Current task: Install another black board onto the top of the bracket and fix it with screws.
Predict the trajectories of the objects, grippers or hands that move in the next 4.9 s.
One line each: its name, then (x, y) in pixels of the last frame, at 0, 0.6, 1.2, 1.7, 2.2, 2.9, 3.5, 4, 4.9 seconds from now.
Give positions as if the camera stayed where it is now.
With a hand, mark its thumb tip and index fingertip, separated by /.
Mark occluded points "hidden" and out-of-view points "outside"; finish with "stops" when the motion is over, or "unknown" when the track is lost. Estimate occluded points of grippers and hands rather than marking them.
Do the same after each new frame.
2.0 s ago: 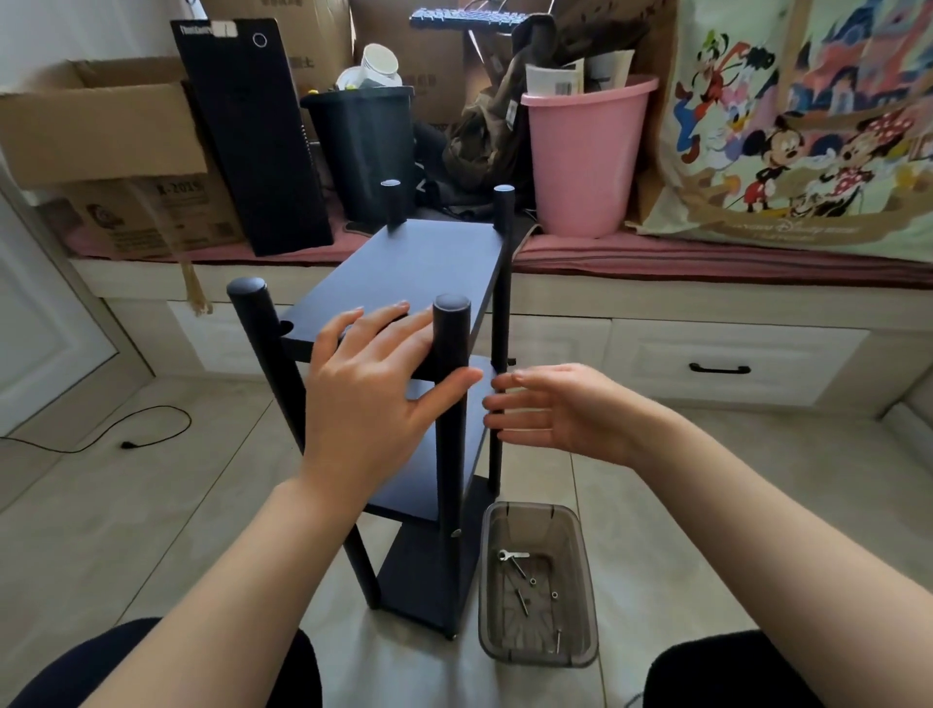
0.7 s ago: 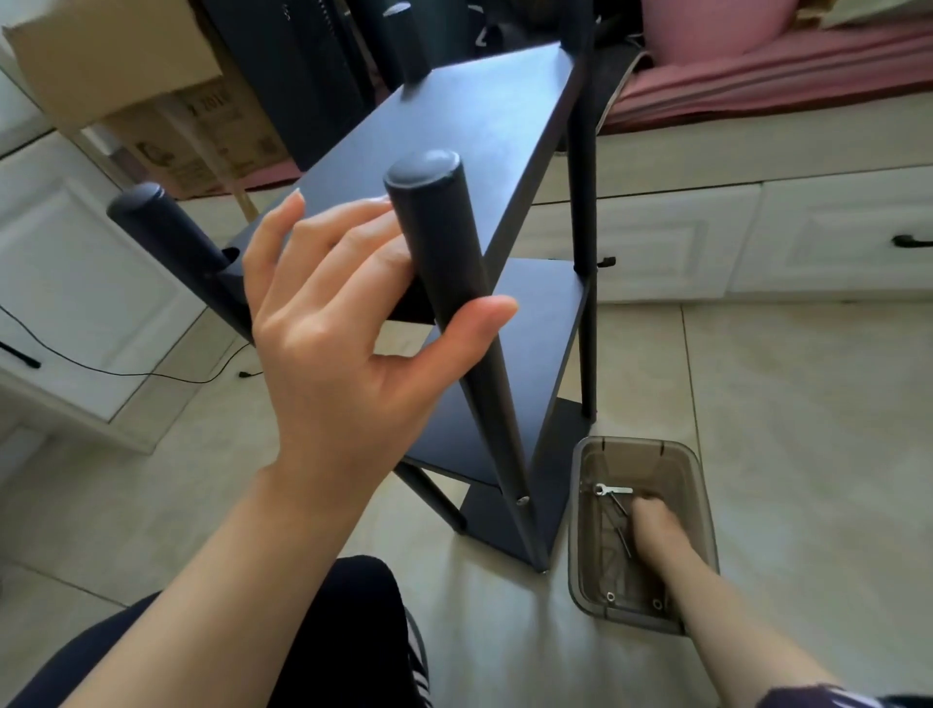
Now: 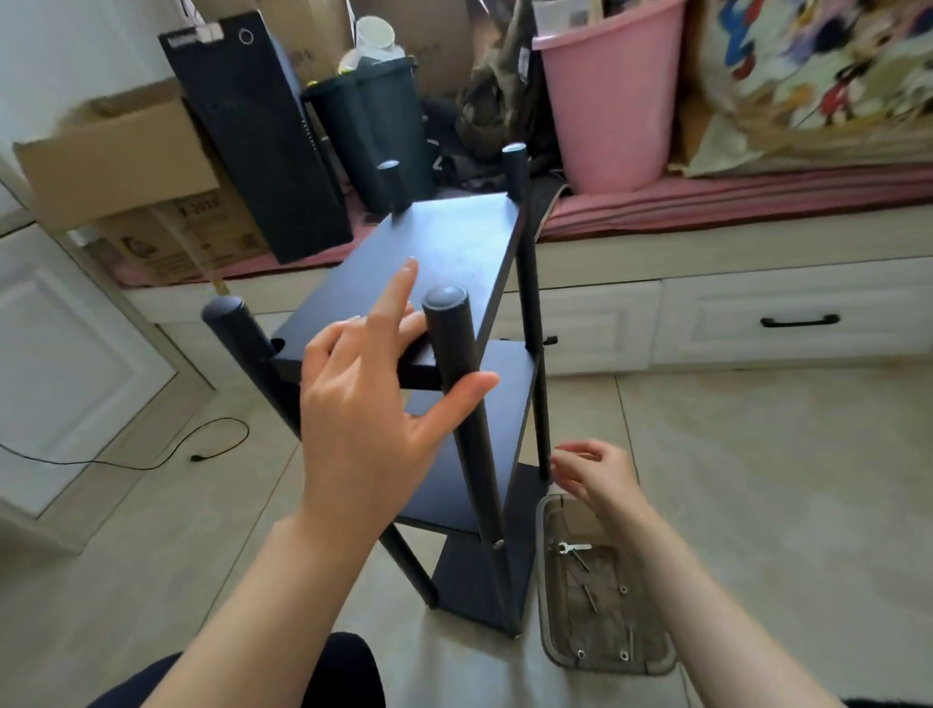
black three-tier shelf rack: (459, 423) (399, 412) (263, 403) (223, 481) (277, 503) (296, 526) (278, 523) (297, 517) (302, 516)
small silver nut: hidden hidden (119, 352) (66, 494) (167, 551) (202, 591) (213, 629) hidden hidden
left hand: (487, 360)/(405, 269) (415, 342)/(357, 262) (144, 323)/(92, 278) (77, 536)/(36, 527) (169, 615)/(147, 613) (208, 675)/(191, 679) (205, 674)/(197, 619) (218, 683)/(220, 617) (223, 683)/(221, 622)
right hand: (552, 461)/(554, 453) (417, 366)/(400, 370) (242, 345)/(219, 361) (178, 463)/(173, 477) (233, 529)/(235, 549) (251, 578)/(248, 592) (241, 635)/(241, 634) (226, 651)/(222, 656) (226, 666)/(219, 672)

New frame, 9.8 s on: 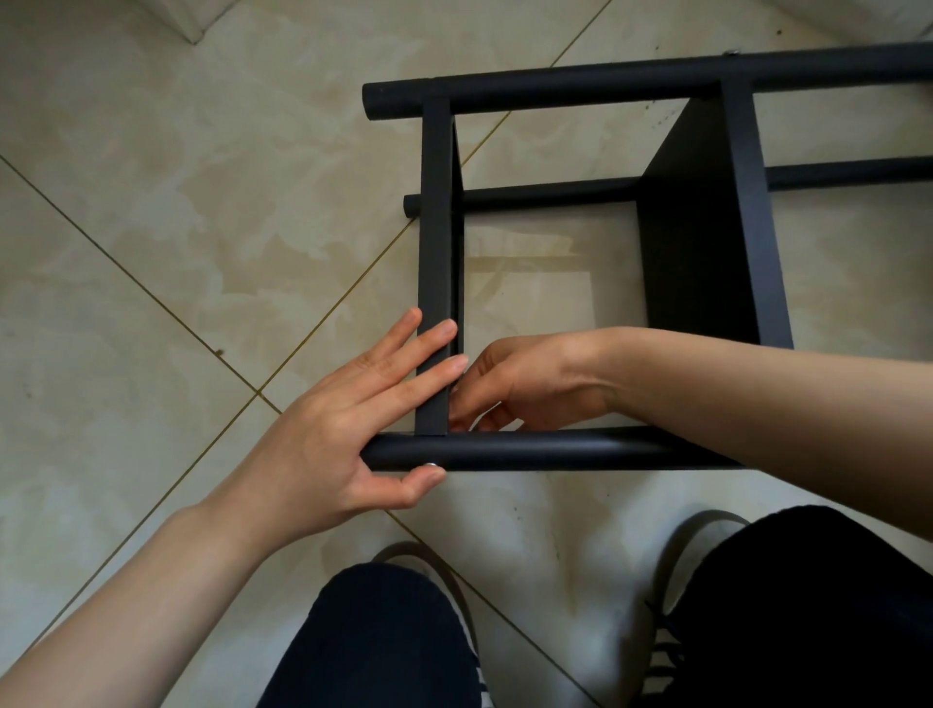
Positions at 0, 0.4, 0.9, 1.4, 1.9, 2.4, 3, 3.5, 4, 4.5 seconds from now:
black three-tier shelf rack: (713, 248) (715, 248) (717, 247) (720, 249) (725, 250) (730, 278) (786, 281) outside hidden hidden
left hand: (445, 460)/(455, 350) (445, 460)/(452, 349) (446, 459)/(453, 348) (443, 462)/(449, 344) (444, 462)/(457, 348) (428, 451)/(433, 392) (432, 408)/(438, 355) unknown
right hand: (440, 421)/(436, 435) (436, 416)/(427, 430) (439, 418)/(437, 430) (437, 419)/(435, 430) (444, 411)/(438, 427) (528, 443)/(514, 437) (594, 411)/(563, 399) (777, 227)/(695, 209) unknown

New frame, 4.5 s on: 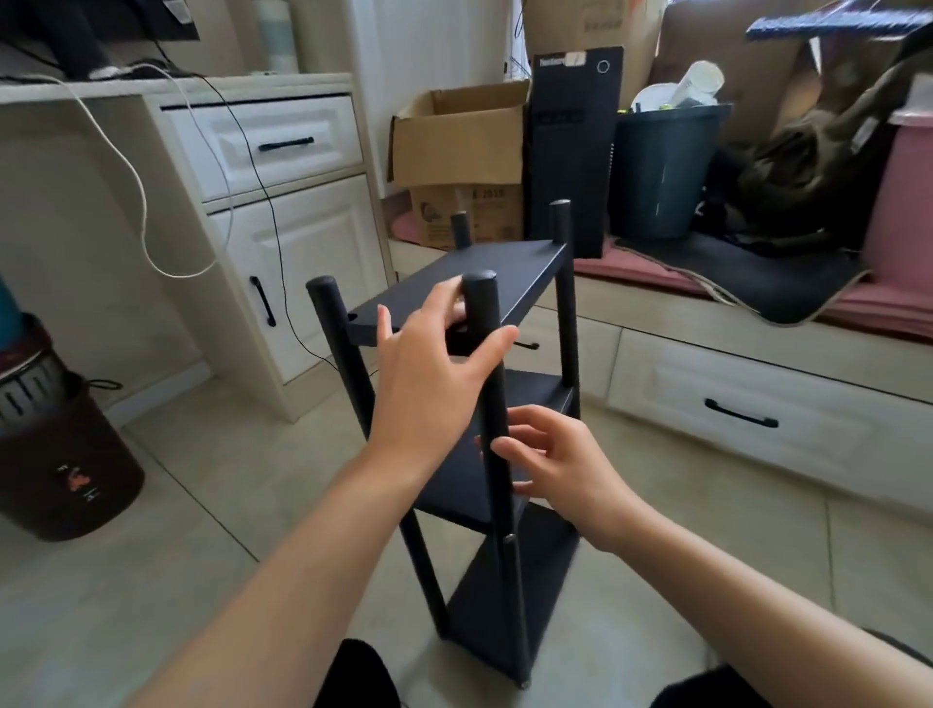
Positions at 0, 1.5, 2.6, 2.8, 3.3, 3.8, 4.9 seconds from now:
black three-tier shelf rack: (481, 445) (551, 457) (570, 460) (587, 466) (600, 470) (602, 468) (592, 463)
left hand: (512, 322)/(479, 290) (431, 362)/(420, 295) (684, 380)/(673, 320) (702, 386)/(695, 334) (707, 400)/(707, 353) (710, 387)/(708, 343) (712, 378)/(701, 336)
right hand: (493, 438)/(484, 425) (598, 344)/(568, 350) (701, 418)/(689, 404) (728, 431)/(712, 405) (736, 434)/(716, 405) (801, 356)/(728, 372) (779, 271)/(688, 341)

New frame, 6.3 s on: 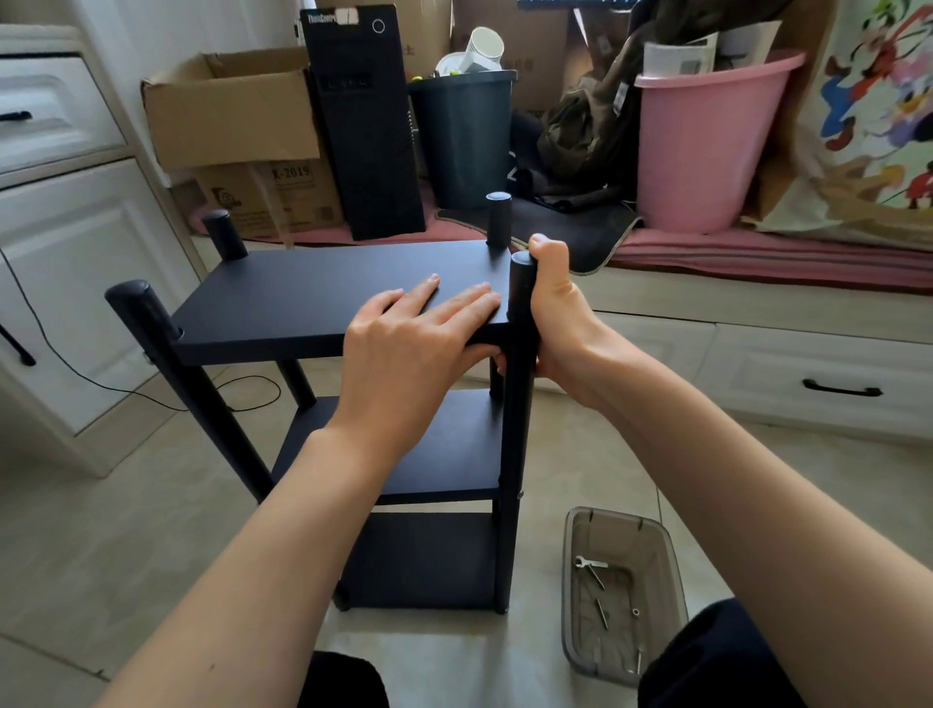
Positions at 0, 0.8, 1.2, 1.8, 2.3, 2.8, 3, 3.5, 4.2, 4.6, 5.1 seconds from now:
black three-tier shelf rack: (401, 442) (428, 433) (445, 435) (457, 423) (440, 420) (421, 437) (421, 437) (422, 432) (420, 437) stops
silver bolt: (601, 613) (601, 613) (601, 613) hidden hidden (569, 446) (591, 367) (583, 322) (568, 327) (564, 329) (557, 329)
left hand: (485, 333)/(476, 291) (504, 321)/(492, 282) (512, 327)/(499, 289) (560, 322)/(511, 295) (557, 329)/(521, 293) (537, 355)/(529, 385) (514, 368)/(511, 365) (531, 332)/(526, 323) stops
right hand: (528, 238)/(484, 302) (592, 339)/(563, 354) (620, 533)/(618, 544) (601, 607)/(617, 610) (592, 589)/(591, 590) (564, 453)/(572, 449) (589, 374)/(601, 376) (583, 330)/(590, 327) (549, 323)/(564, 334) (558, 340)/(552, 351) (557, 323)/(572, 362)

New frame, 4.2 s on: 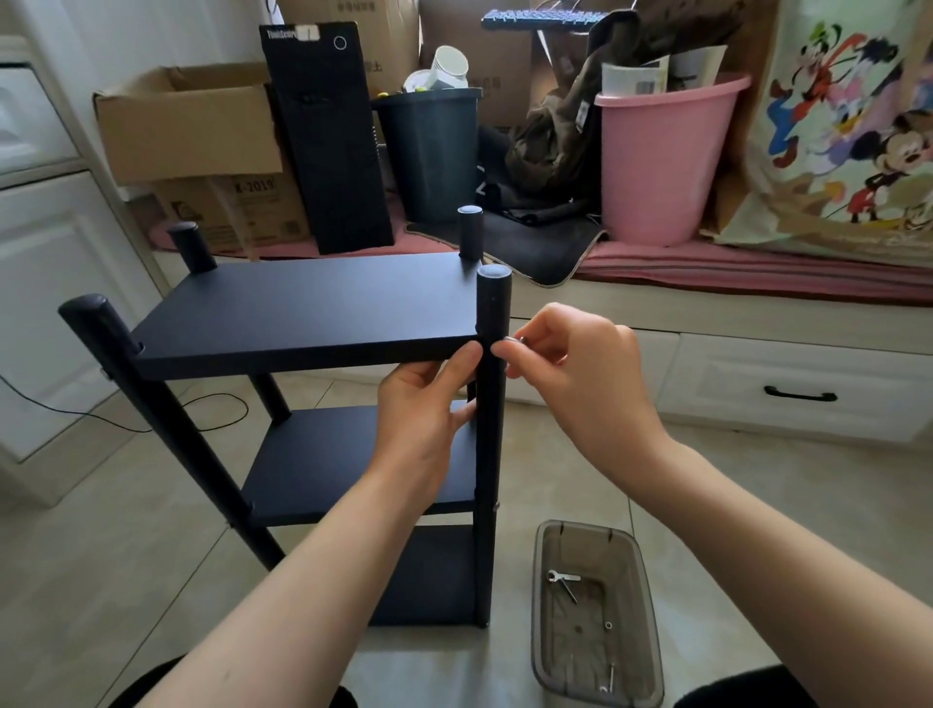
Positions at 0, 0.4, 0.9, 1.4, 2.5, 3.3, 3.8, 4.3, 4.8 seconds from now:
black three-tier shelf rack: (364, 460) (358, 462) (357, 462) (358, 462) (352, 460) (345, 445) (334, 447) (338, 456) (340, 457)
silver bolt: (515, 343) (508, 346) (500, 347) (501, 346) hidden hidden hidden (477, 353) (481, 351)
left hand: (476, 351)/(482, 339) (476, 351)/(482, 341) (475, 349)/(481, 339) (474, 351)/(480, 339) (470, 350)/(477, 340) (453, 342)/(452, 334) (455, 341)/(462, 335) (456, 345)/(467, 339) (454, 348)/(466, 343)
right hand: (497, 339)/(512, 350) (507, 356)/(500, 367) (505, 340)/(519, 379) (503, 342)/(520, 380) (500, 324)/(478, 242) (488, 335)/(474, 249) (481, 344)/(487, 270) (479, 371)/(496, 356) (494, 361)/(497, 354)

